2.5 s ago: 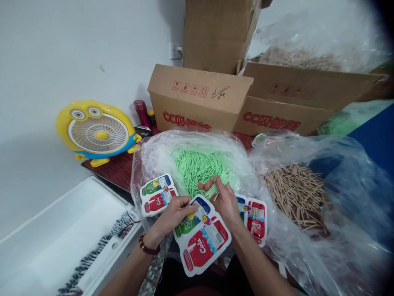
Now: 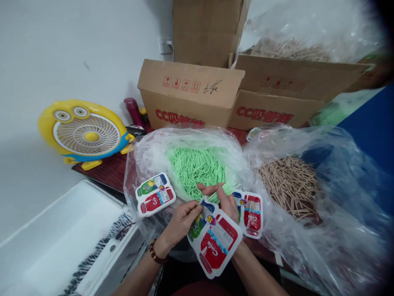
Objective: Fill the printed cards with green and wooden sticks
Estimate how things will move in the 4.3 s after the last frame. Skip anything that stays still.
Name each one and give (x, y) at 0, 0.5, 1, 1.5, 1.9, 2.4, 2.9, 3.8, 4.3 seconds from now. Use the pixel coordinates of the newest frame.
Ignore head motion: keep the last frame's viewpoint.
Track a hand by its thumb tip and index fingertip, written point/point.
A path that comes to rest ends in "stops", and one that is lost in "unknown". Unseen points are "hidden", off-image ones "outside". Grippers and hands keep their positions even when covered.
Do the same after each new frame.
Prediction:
printed cola and sprite card: (214, 237) (210, 212) (210, 207) (211, 207) (214, 199) (225, 206) (256, 216) (266, 236) (253, 228)
bunch of green sticks: (220, 193) (205, 187) (202, 191) (203, 191) (205, 186) (216, 192) (244, 202) hidden hidden
left hand: (202, 207)/(197, 218) (200, 191)/(200, 198) (201, 185)/(203, 192) (204, 186)/(204, 191) (204, 190)/(206, 186) (220, 198)/(219, 192) (251, 214)/(248, 206) (273, 228)/(269, 224) (259, 218)/(254, 216)
right hand: (220, 187)/(209, 194) (210, 171)/(202, 170) (208, 167)/(195, 165) (205, 175)/(197, 169) (215, 185)/(209, 182) (232, 195)/(234, 195) (263, 203)/(264, 206) (289, 195)/(284, 201) (285, 198)/(283, 199)

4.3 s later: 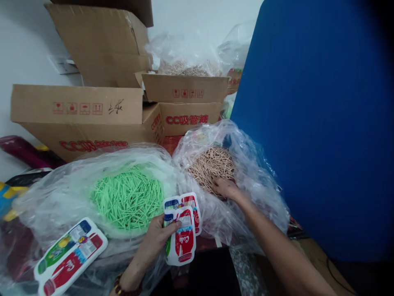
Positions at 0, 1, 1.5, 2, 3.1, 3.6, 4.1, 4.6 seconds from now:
printed cola and sprite card: (180, 234) (182, 238) (180, 240) (182, 240) (185, 240) (179, 229) (156, 227) (153, 234)
bunch of wooden sticks: hidden (220, 186) (222, 183) (224, 180) (198, 195) (185, 213) (164, 214) (160, 221)
single wooden stick: hidden hidden hidden hidden hidden hidden (189, 244) (190, 228)
left hand: (182, 222)/(183, 221) (183, 224)/(184, 222) (183, 225)/(184, 223) (185, 226)/(186, 224) (187, 226)/(189, 211) (184, 219)/(185, 216) (162, 214)/(164, 210) (161, 220)/(164, 216)
right hand: (213, 187)/(214, 188) (215, 180)/(216, 180) unknown

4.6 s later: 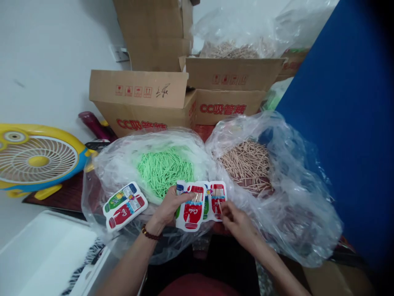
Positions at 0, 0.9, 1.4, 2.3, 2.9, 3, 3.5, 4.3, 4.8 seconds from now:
printed cola and sprite card: (190, 206) (202, 217) (204, 212) (203, 207) (213, 200) (213, 202) (210, 203) stops
bunch of wooden sticks: (196, 197) (209, 210) (211, 204) (208, 198) (221, 193) (222, 194) (220, 195) (216, 196) (216, 196)
single wooden stick: (220, 210) (223, 183) (210, 191) hidden hidden hidden hidden hidden hidden
left hand: (198, 196)/(199, 193) (207, 209)/(208, 206) (210, 204)/(207, 202) (208, 199)/(206, 197) (205, 196)/(202, 185) (202, 196)/(199, 181) (139, 197)/(141, 193) (119, 197)/(118, 192) (116, 195)/(114, 195)
right hand: (224, 216)/(219, 211) (229, 178)/(230, 173) (213, 189)/(212, 192) (207, 203)/(205, 197) (220, 197)/(220, 194) (224, 197)/(226, 192) (192, 189)/(193, 189) (174, 192)/(176, 186) (174, 186)/(175, 186)

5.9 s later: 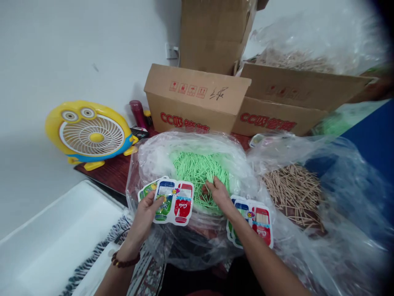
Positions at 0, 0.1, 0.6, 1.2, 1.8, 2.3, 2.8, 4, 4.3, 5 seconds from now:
printed cola and sprite card: (173, 201) (174, 201) (176, 213) (190, 228) (201, 233) (206, 244) (210, 238) (218, 206) (224, 207) (236, 214)
bunch of green sticks: (210, 182) (212, 180) (209, 184) (217, 180) (219, 185) (221, 192) (217, 197) (209, 195) (214, 194) (226, 201)
left hand: (167, 196)/(167, 189) (167, 197)/(167, 189) (169, 198)/(170, 191) (187, 208)/(183, 212) (198, 206)/(192, 214) (201, 213)/(197, 224) (204, 211)/(204, 218) (213, 200)/(214, 194) (217, 198)/(218, 194) (235, 210)/(232, 204)
right hand: (207, 181)/(207, 183) (208, 181)/(206, 181) (207, 183)/(205, 186) (214, 178)/(212, 179) (222, 180)/(221, 178) (225, 187)/(223, 185) (218, 193)/(216, 191) (221, 191)/(216, 185) (227, 194)/(227, 195) (240, 197)/(239, 200)

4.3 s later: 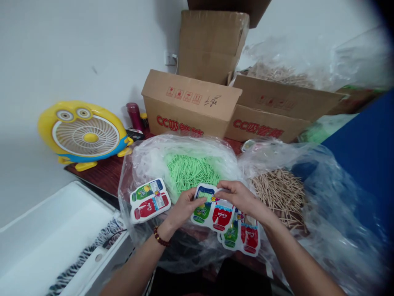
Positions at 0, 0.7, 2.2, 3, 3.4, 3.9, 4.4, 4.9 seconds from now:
printed cola and sprite card: (214, 208) (226, 215) (212, 248) (219, 247) (221, 248) (218, 230) (226, 244) (243, 258)
bunch of green sticks: (205, 196) (215, 202) (201, 226) (209, 227) (211, 225) (209, 216) (216, 226) (232, 238)
single green stick: hidden hidden (215, 193) (216, 207) hidden hidden hidden hidden
left hand: (207, 199)/(209, 196) (223, 210)/(221, 205) (206, 234)/(207, 232) (215, 237)/(215, 231) (217, 235)/(218, 229) (217, 226)/(215, 219) (233, 234)/(229, 231) (252, 250)/(248, 249)
right hand: (217, 195)/(217, 197) (228, 199)/(228, 202) (218, 187)/(218, 181) (220, 201)/(221, 199) (218, 208)/(218, 210) (224, 213)/(221, 213) (231, 225)/(235, 230) (275, 192)/(272, 197)

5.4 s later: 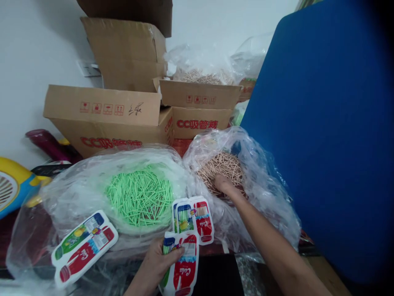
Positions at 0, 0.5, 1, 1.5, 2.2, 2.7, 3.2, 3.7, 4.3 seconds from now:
printed cola and sprite card: (180, 263) (182, 266) (187, 270) (190, 271) (189, 276) (193, 266) (199, 267) (193, 255) (185, 240)
bunch of green sticks: (168, 247) (171, 250) (175, 253) (179, 254) (176, 258) (179, 248) (183, 246) (178, 236) (170, 229)
bunch of wooden sticks: hidden hidden (228, 185) (227, 189) (228, 187) (236, 187) (215, 214) (205, 225) (193, 229)
left hand: (186, 249)/(185, 251) (188, 251)/(187, 254) (194, 255)/(191, 256) (197, 257)/(195, 257) (194, 259)/(194, 257) (199, 251)/(200, 245) (201, 253)/(200, 246) (197, 242)/(197, 239) (189, 229)/(189, 226)
right hand: (212, 179)/(214, 178) (220, 182)/(223, 184) (227, 184)/(223, 186) (224, 187)/(221, 188) (225, 183)/(226, 186) (237, 184)/(234, 186) (217, 207)/(212, 207) (203, 223)/(199, 218) (192, 236)/(188, 221)

